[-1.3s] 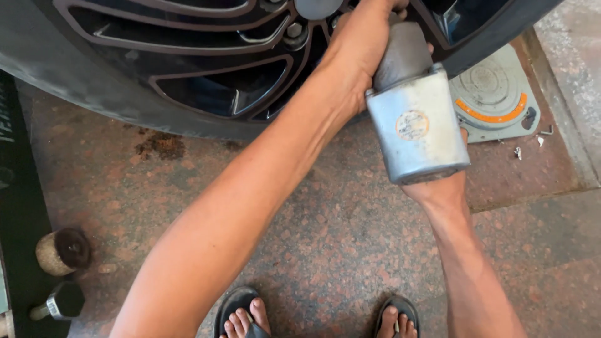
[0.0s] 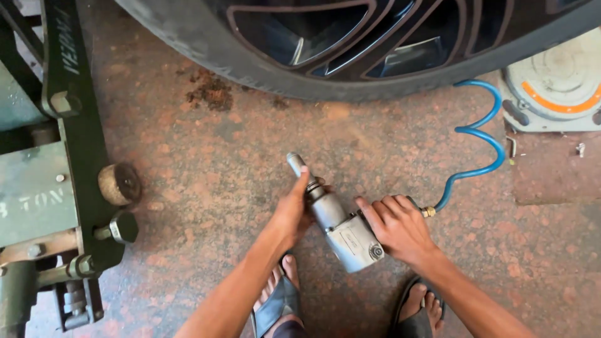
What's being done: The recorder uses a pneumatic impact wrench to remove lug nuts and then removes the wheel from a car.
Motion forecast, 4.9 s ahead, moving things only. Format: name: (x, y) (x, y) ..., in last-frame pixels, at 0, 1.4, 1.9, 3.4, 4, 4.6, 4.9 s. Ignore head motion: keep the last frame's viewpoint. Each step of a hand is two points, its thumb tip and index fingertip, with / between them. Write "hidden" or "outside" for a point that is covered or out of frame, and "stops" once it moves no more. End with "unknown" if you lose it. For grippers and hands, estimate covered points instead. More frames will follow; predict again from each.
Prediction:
silver pneumatic impact wrench: (346, 235) (326, 242) (333, 231) (350, 225) stops
deep steel socket: (298, 166) (271, 173) (294, 167) (299, 179) (311, 189) (335, 157) (340, 145)
chrome lug nut: hidden (256, 176) (280, 167) (286, 176) (292, 186) (268, 185) (256, 185)
left hand: (300, 167)/(321, 184) (302, 207)/(294, 207) (304, 212)/(283, 209) (272, 185)/(257, 165) (293, 196)/(295, 181) (261, 197)/(260, 167) (294, 138)/(298, 114)
right hand: (377, 226)/(360, 198) (273, 184)/(265, 149) (303, 176)/(301, 158) (308, 190)/(305, 173) (316, 202)/(309, 185) (333, 162)/(340, 153) (345, 144)/(346, 142)

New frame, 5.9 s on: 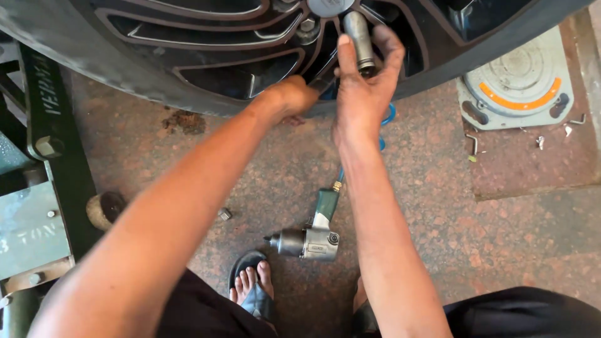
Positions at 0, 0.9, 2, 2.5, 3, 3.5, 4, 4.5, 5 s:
deep steel socket: (360, 41) (369, 29) (328, 34) (319, 17) (303, 33) (306, 39) (307, 35) (311, 38) (309, 42)
left hand: (319, 92)/(309, 109) (367, 2)/(379, 26) (294, 185)/(279, 173) (296, 8)/(316, 43) (290, 99)/(287, 101) (291, 96)/(283, 97) (287, 99)/(285, 100) stops
right hand: (348, 37)/(374, 28) (361, 37)/(384, 30) (337, 45)/(319, 52) (324, 20)/(308, 37) (315, 20)/(289, 38) (330, 31)/(295, 46) (319, 27)/(294, 41) (310, 45)/(327, 33) (296, 41)/(322, 33)

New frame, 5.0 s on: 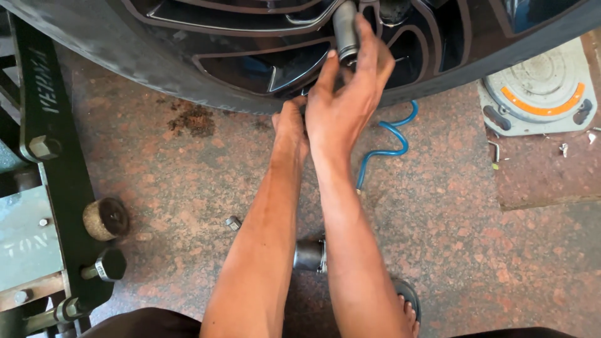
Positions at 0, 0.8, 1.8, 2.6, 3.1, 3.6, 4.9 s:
deep steel socket: (347, 33) (348, 32) (341, 76) (361, 59) outside hidden outside
chrome lug nut: hidden hidden (332, 50) (248, 194) hidden hidden hidden
left hand: (306, 96)/(306, 95) (303, 98)/(301, 97) (294, 97)/(301, 107) (255, 193)/(248, 187) (278, 40)/(269, 60) (277, 51)/(271, 69) (305, 22)/(315, 34)
right hand: (335, 31)/(358, 24) (321, 44)/(359, 24) (333, 82)/(339, 72) (368, 68)/(359, 50) outside outside outside

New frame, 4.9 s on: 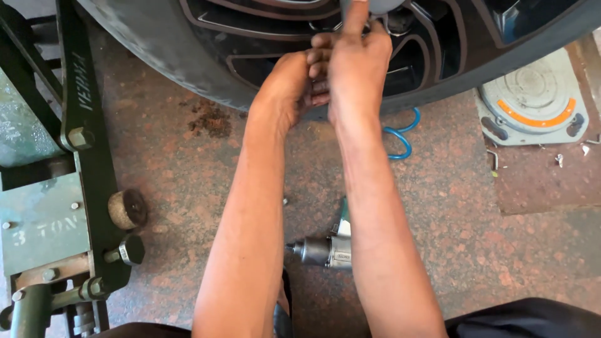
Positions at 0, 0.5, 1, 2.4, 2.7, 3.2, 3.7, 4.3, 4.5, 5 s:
deep steel socket: (349, 9) (373, 25) (435, 71) (424, 0) (420, 3) (415, 7) (410, 11) (428, 32) (409, 61) (285, 176)
left hand: (316, 54)/(325, 65) (329, 3)/(362, 25) (357, 81)/(350, 97) outside outside outside outside outside (381, 31)/(394, 40) (271, 166)/(272, 166)
right hand: (335, 9)/outside (377, 26)/(362, 34) (439, 72)/(431, 69) outside outside outside (398, 24)/outside (414, 42)/(448, 35) (402, 80)/(433, 74) (284, 183)/(287, 170)

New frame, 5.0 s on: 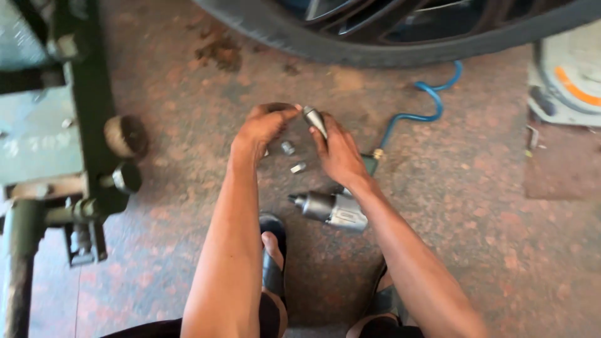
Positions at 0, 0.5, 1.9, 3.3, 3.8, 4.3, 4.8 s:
silver pneumatic impact wrench: (339, 211) (339, 211) (339, 211) (322, 198) (396, 157) (409, 148) (418, 151)
deep steel socket: (316, 122) (301, 126) (335, 118) (430, 190) (464, 177) (531, 125) outside
chrome lug nut: (306, 110) hidden (256, 129) hidden hidden hidden hidden
left hand: (302, 110)/(302, 112) (268, 128)/(265, 113) (259, 138)/(262, 123) (343, 98)/(341, 77) unknown
right hand: (313, 130)/(319, 117) (308, 136)/(308, 120) (334, 128)/(338, 112) (365, 215)/(314, 179) (430, 155)/(391, 139) (438, 153)/(406, 128) (419, 171)/(413, 139)

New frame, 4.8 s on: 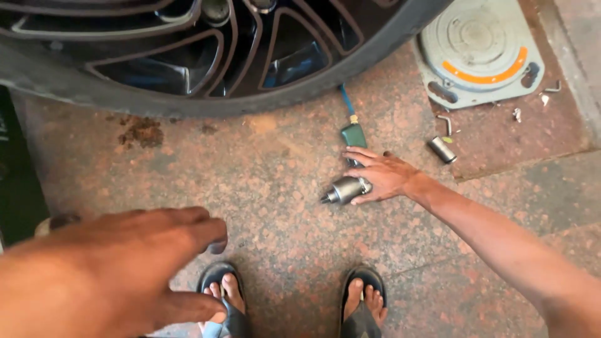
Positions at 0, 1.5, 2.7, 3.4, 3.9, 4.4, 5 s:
silver pneumatic impact wrench: (361, 183) (405, 190) (405, 190) hidden hidden hidden hidden
car wheel with black alloy rim: (230, 19) (230, 19) (260, 35) (288, 173) (369, 273) outside outside
left hand: (209, 308)/(205, 228) outside unknown
right hand: (358, 207)/(347, 177) (464, 166)/(461, 141) outside (519, 182)/(429, 172) outside/(442, 335) outside outside

